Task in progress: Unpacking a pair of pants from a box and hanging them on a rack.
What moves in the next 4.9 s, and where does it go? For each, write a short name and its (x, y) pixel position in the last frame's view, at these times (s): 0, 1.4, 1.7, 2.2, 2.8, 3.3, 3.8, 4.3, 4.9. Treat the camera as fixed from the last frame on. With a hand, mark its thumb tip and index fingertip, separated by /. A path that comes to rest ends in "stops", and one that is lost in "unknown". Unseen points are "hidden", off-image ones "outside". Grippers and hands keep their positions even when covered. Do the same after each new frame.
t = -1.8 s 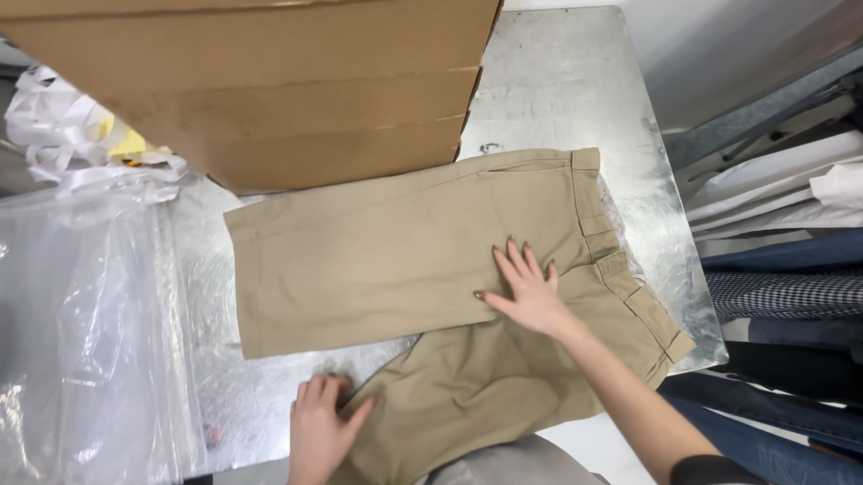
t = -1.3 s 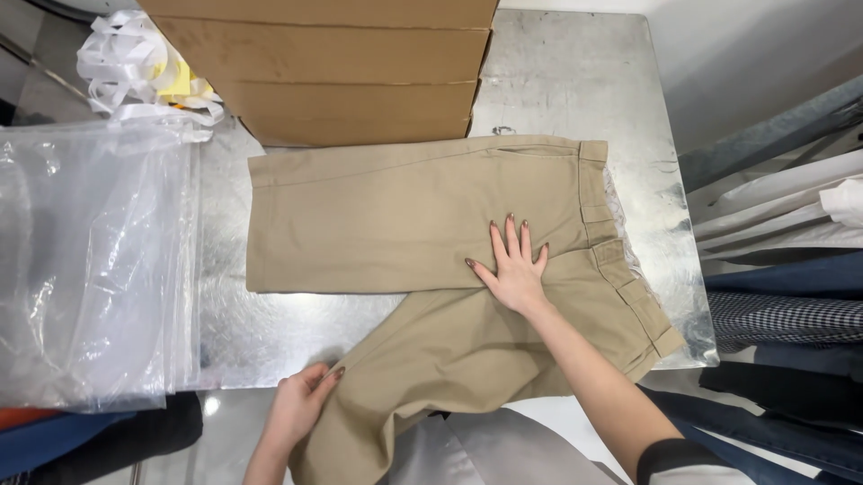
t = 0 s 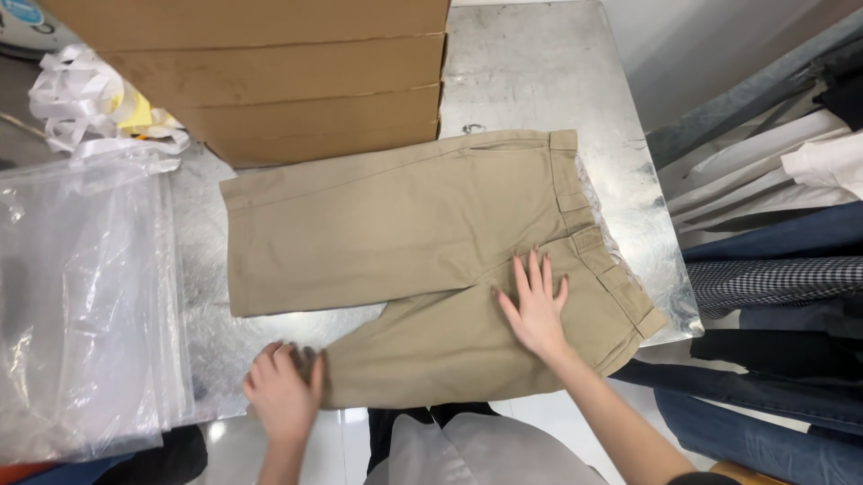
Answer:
khaki pants: (452, 269) (448, 282) (448, 275) (469, 267) (479, 278) (470, 289) (460, 290) (458, 335) outside
left hand: (318, 358)/(289, 349) (423, 297)/(416, 258) (423, 299)/(415, 260) (502, 209)/(492, 189) (603, 174)/(591, 145) (547, 162)/(546, 169) (529, 172)/(527, 182) (517, 290)/(514, 307) outside
right hand: (497, 292)/(514, 258) (640, 279)/(660, 271) (601, 222)/(616, 215) (585, 240)/(588, 234) (592, 264)/(603, 269) (601, 269)/(608, 270) (654, 311)/(644, 317) (681, 373)/(677, 389) outside

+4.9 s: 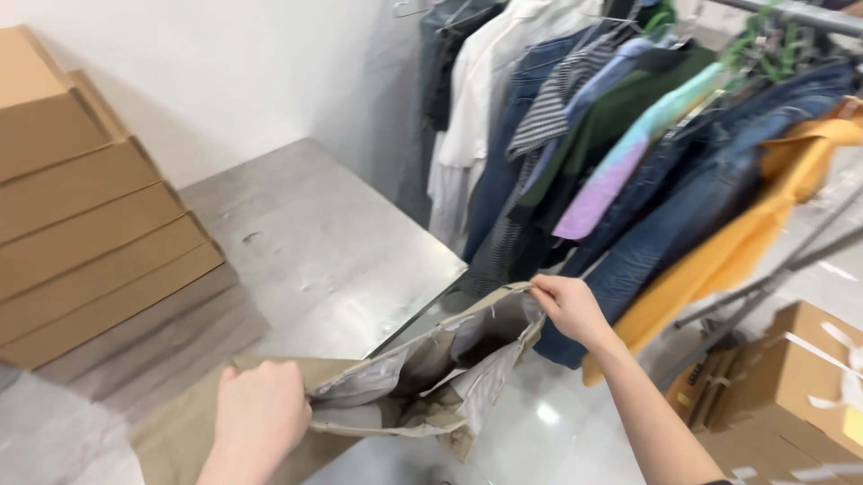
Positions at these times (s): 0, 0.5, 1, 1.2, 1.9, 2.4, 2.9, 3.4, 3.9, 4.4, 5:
khaki pants: (391, 397) (550, 343) (644, 317) (659, 336) (646, 328) (653, 328) (603, 357) (566, 415) outside (567, 483) (642, 470)
silver wire hanger: hidden hidden outside outside outside outside outside outside outside (693, 460) (660, 435)
left hand: (294, 395)/(288, 400) (439, 348)/(429, 357) (577, 312)/(560, 319) (597, 309)/(594, 321) (596, 309)/(590, 318) (610, 301)/(601, 311) (571, 314)/(567, 319) (525, 359)/(526, 370) (489, 413)/(499, 423) (512, 423)/(527, 435) (635, 406)/(627, 403)
right hand: (534, 289)/(549, 302) (655, 268)/(665, 283) (762, 238)/(756, 255) outside outside outside outside outside outside outside (775, 470)/(756, 459)

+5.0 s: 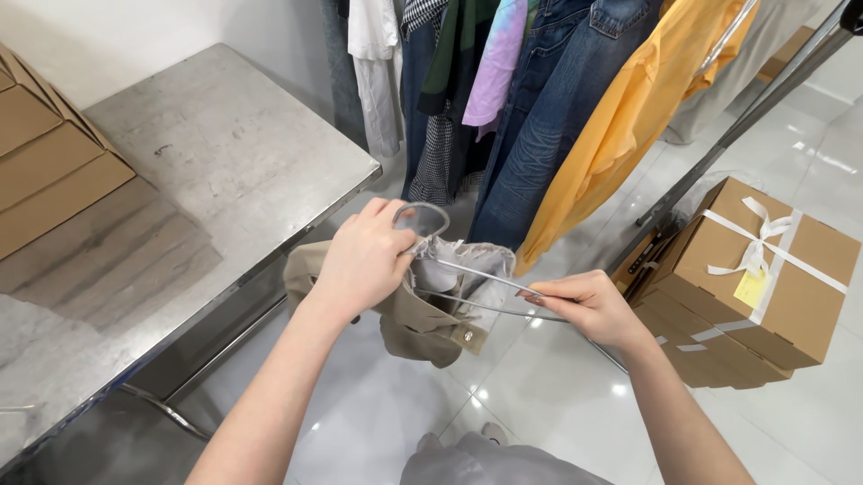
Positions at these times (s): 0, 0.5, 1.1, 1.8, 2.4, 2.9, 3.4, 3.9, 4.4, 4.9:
khaki pants: (411, 307) (395, 326) (404, 334) (388, 358) (381, 365) (401, 346) (424, 345) (440, 342) (446, 356) (463, 341)
silver wire hanger: (434, 279) (435, 277) (407, 286) (351, 320) (344, 334) (361, 326) (393, 319) (418, 315) (415, 310) (449, 300)
left hand: (411, 255)/(406, 253) (440, 276)/(421, 234) (404, 274)/(384, 289) (348, 311)/(315, 338) (331, 325)/(294, 350) (354, 325)/(326, 347) (389, 321)/(367, 339) (419, 315)/(395, 330) (416, 308)/(383, 321) (347, 277)/(348, 290)
right hand: (540, 302)/(525, 295) (539, 289)/(527, 284) (467, 284)/(485, 254) (476, 321)/(476, 318) (479, 297)/(486, 312) (502, 269)/(515, 282) (499, 268)/(498, 285) (478, 298)/(518, 300) (497, 320)/(523, 319) (538, 319)/(539, 332)

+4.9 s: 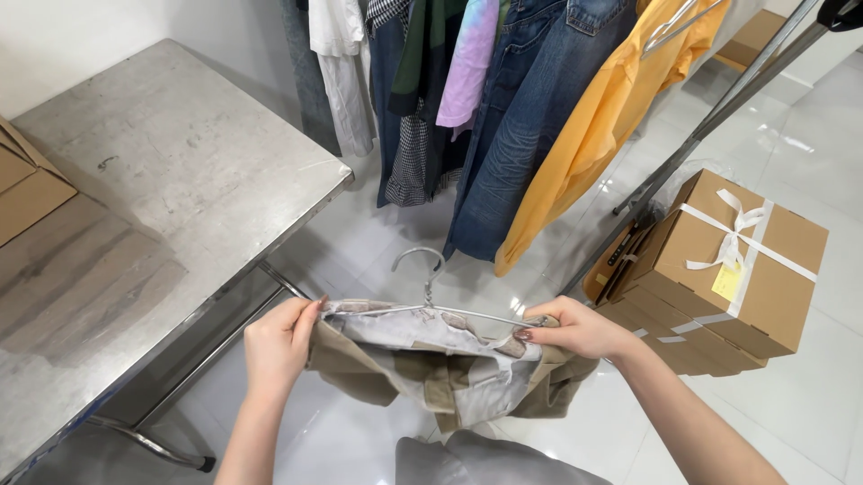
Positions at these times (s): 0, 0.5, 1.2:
khaki pants: (445, 364) (470, 326) (645, 356)
silver wire hanger: (429, 321) (475, 282) (683, 310)
left hand: (317, 303)/(319, 315) (396, 252)/(377, 222) (571, 244)/(569, 225)
right hand: (522, 336)/(524, 348) (556, 335)/(564, 351) (736, 425)/(739, 453)

